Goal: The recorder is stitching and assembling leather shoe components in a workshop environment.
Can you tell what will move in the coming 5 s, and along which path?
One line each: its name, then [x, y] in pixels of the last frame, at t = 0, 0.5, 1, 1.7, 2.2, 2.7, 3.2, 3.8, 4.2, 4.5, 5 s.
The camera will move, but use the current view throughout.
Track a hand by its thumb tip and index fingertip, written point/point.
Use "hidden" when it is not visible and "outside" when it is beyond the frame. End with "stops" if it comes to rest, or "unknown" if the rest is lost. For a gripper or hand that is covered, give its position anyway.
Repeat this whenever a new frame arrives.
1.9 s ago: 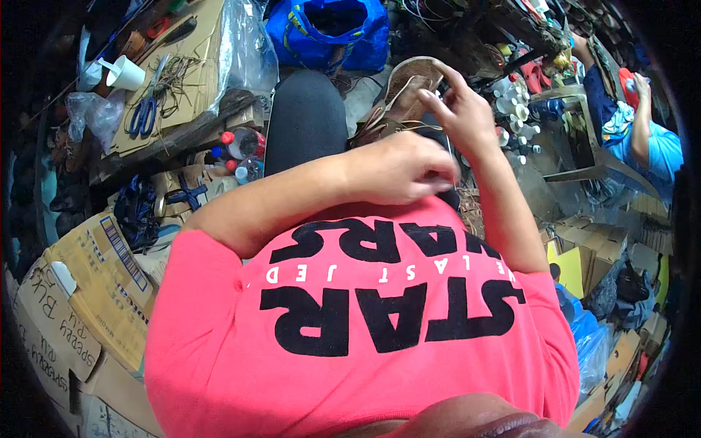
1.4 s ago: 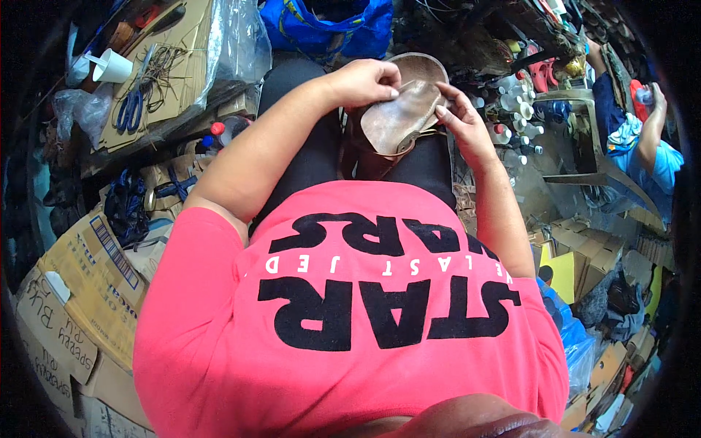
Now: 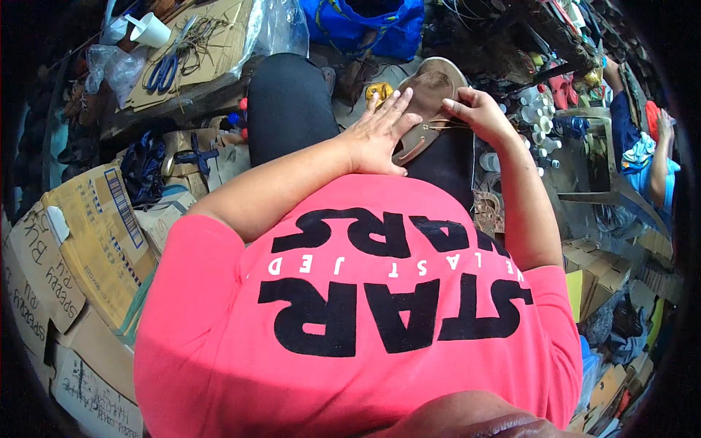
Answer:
brown leather shoe upper: [425, 107] [421, 100] [418, 96] [406, 126] [406, 116] [405, 109] stops
tan lace with needles at its ends: [444, 124] [441, 121] [442, 116] [431, 113] [438, 112] [463, 134] [442, 165] [406, 106] [443, 56] [410, 147] [379, 149]
left hand: [398, 170]/[420, 118] [396, 166]/[417, 106] [402, 165]/[409, 103] [425, 106]/[430, 102] [445, 108]/[424, 110] [517, 18]/[515, 41] [83, 70]/[100, 89] [340, 53]/[336, 37] [394, 44]/[387, 50] [330, 97]/[323, 99] [307, 91]/[312, 81]
right hand: [441, 101]/[444, 107] [438, 96]/[442, 96] [430, 95]/[434, 97] [431, 127]/[437, 121] [422, 127]/[423, 125] [588, 138]/[545, 117] [642, 263]/[638, 261] [498, 130]/[498, 116] [495, 83]/[485, 84] [490, 162]/[486, 166] [453, 174]/[450, 158]

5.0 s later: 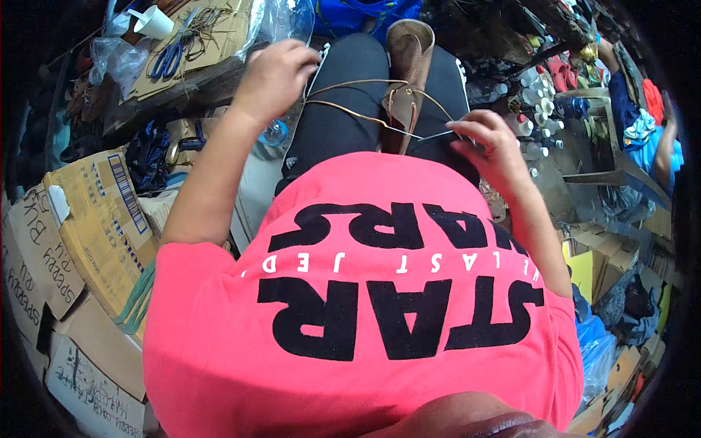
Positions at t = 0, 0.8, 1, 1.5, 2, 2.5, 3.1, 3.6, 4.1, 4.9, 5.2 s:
tan lace with needles at its ends: [386, 120] [386, 80] [385, 79] [387, 77] [386, 77] [413, 87] [424, 93] [392, 80] [391, 79] [398, 77] [410, 83]
left hand: [312, 69]/[317, 59] [413, 77]/[422, 73] [411, 76]/[426, 76] [413, 71]/[430, 76] [419, 74]/[430, 73] [403, 99]/[396, 86] [401, 98]/[403, 97] [374, 128]/[377, 118] [348, 104]/[350, 102] [366, 81]/[372, 75] [382, 79]/[395, 75]
right hand: [461, 144]/[456, 128] [446, 95]/[439, 87] [444, 94]/[438, 86] [445, 84]/[434, 78] [444, 83]/[430, 79] [448, 93]/[429, 83] [436, 94]/[425, 86] [440, 99]/[428, 91] [446, 104]/[430, 90] [442, 110]/[427, 92] [449, 105]/[431, 92]

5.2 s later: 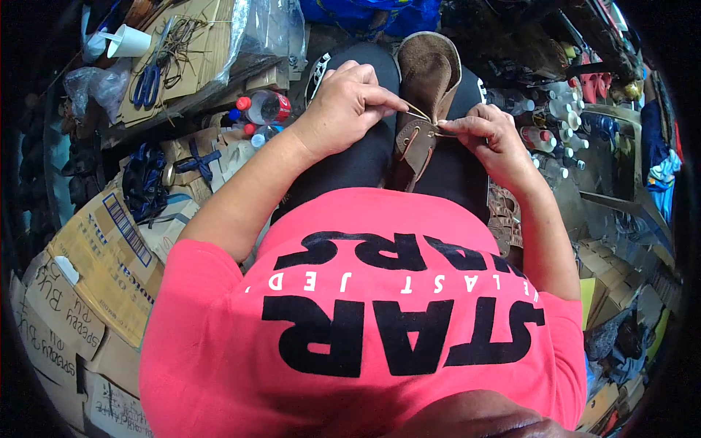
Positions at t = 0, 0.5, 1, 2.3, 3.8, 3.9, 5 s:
tan lace with needles at its ends: [419, 114] [418, 114] [416, 108] [404, 102] [438, 135] [438, 135] [396, 93]
left hand: [386, 109]/[402, 106] [388, 116]/[404, 113] [392, 125]/[402, 119] [382, 114]/[388, 109] [409, 111]/[419, 114] [405, 111]/[414, 113] [385, 119]/[389, 112]
right hand: [464, 141]/[444, 127] [464, 139]/[443, 129] [456, 138]/[440, 122] [449, 144]/[436, 126] [459, 127]/[442, 120] [458, 129]/[441, 122] [445, 133]/[438, 121]

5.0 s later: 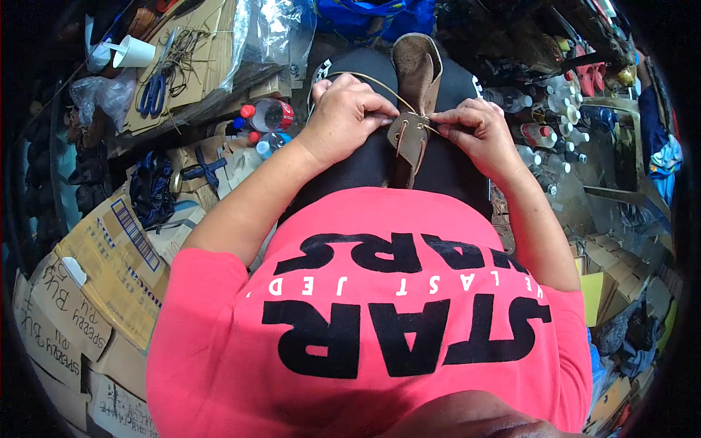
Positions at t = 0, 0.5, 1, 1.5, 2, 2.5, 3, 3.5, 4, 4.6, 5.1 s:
brown leather shoe upper: [413, 109] [414, 111] [414, 109] [413, 109] [413, 108] [415, 107] [412, 106] [412, 107] [415, 108] [414, 108] [395, 111]
tan lace with needles at its ends: [394, 94] [398, 95] [409, 103] [437, 135] [434, 120] [448, 114] [434, 118] [443, 112] [453, 121] [443, 107] [418, 107]
left hand: [384, 121]/[388, 114] [383, 130]/[393, 121] [392, 114]/[395, 103] [409, 118]/[409, 111] [392, 114]/[391, 107] [396, 110]/[407, 109] [389, 110]/[401, 107] [390, 110]/[402, 108] [393, 110]/[407, 108] [393, 109]/[407, 107] [362, 108]/[369, 108]
right hand: [444, 131]/[436, 120] [444, 132]/[437, 120] [441, 129]/[434, 111] [433, 122]/[436, 117] [459, 124]/[461, 115] [490, 106]/[494, 100] [457, 114]/[457, 112] [477, 103]/[478, 97] [490, 136]/[493, 131] [470, 109]/[470, 100] [481, 117]/[474, 112]

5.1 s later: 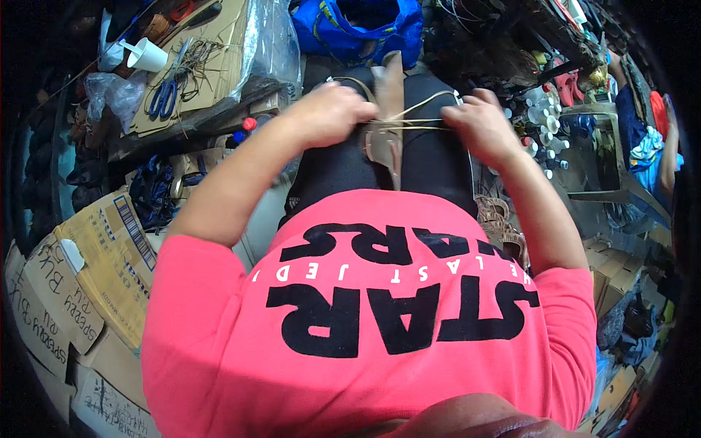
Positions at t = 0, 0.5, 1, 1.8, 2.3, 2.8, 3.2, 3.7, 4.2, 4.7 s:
brown leather shoe upper: [387, 123] [403, 121] [403, 121] [403, 121] [403, 121] [403, 125] stops
tan lace with needles at its ends: [407, 118] [408, 129] [422, 127] [414, 123] [415, 123] [429, 125] [422, 123] [419, 124] [419, 124] [376, 124]
left hand: [358, 119]/[364, 120] [284, 47]/[308, 54] [106, 67]/[103, 61] [297, 96]/[283, 101] [165, 68]/[161, 63] [408, 117]/[416, 87] [414, 122]/[413, 116] [416, 119]/[413, 116] [418, 119]/[412, 117] [408, 121]/[421, 120]
right hand: [463, 126]/[457, 122] [587, 96]/[575, 89] [602, 202]/[603, 196] [463, 131]/[468, 136] [547, 161]/[542, 157] [467, 126]/[466, 117] [446, 123]/[442, 116] [436, 130]/[432, 123] [434, 134]/[433, 126] [433, 136]/[428, 128]

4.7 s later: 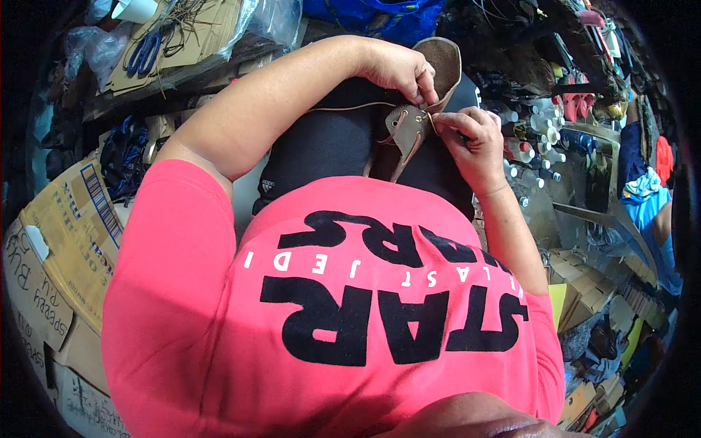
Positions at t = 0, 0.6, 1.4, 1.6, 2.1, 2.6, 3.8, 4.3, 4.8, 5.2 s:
tan lace with needles at its ends: [383, 105] [381, 104] [416, 108] [410, 105] [420, 110] [425, 108] [354, 64] [429, 126] [448, 143] [456, 151]
left hand: [418, 108]/[431, 108] [408, 101]/[424, 101] [370, 111]/[370, 98] [323, 93]/[311, 95] [318, 12]/[313, 40] [298, 49]/[297, 46] [412, 169]/[414, 118] [433, 102]/[449, 75] [441, 110]/[455, 78] [437, 101]/[454, 72]
right hand: [442, 129]/[439, 120] [447, 117]/[438, 114] [442, 138]/[443, 128] [473, 121]/[478, 119] [522, 116]/[515, 142] [502, 171]/[507, 151] [440, 98]/[440, 96] [436, 128]/[449, 120] [455, 155]/[471, 159] [487, 166]/[490, 166]

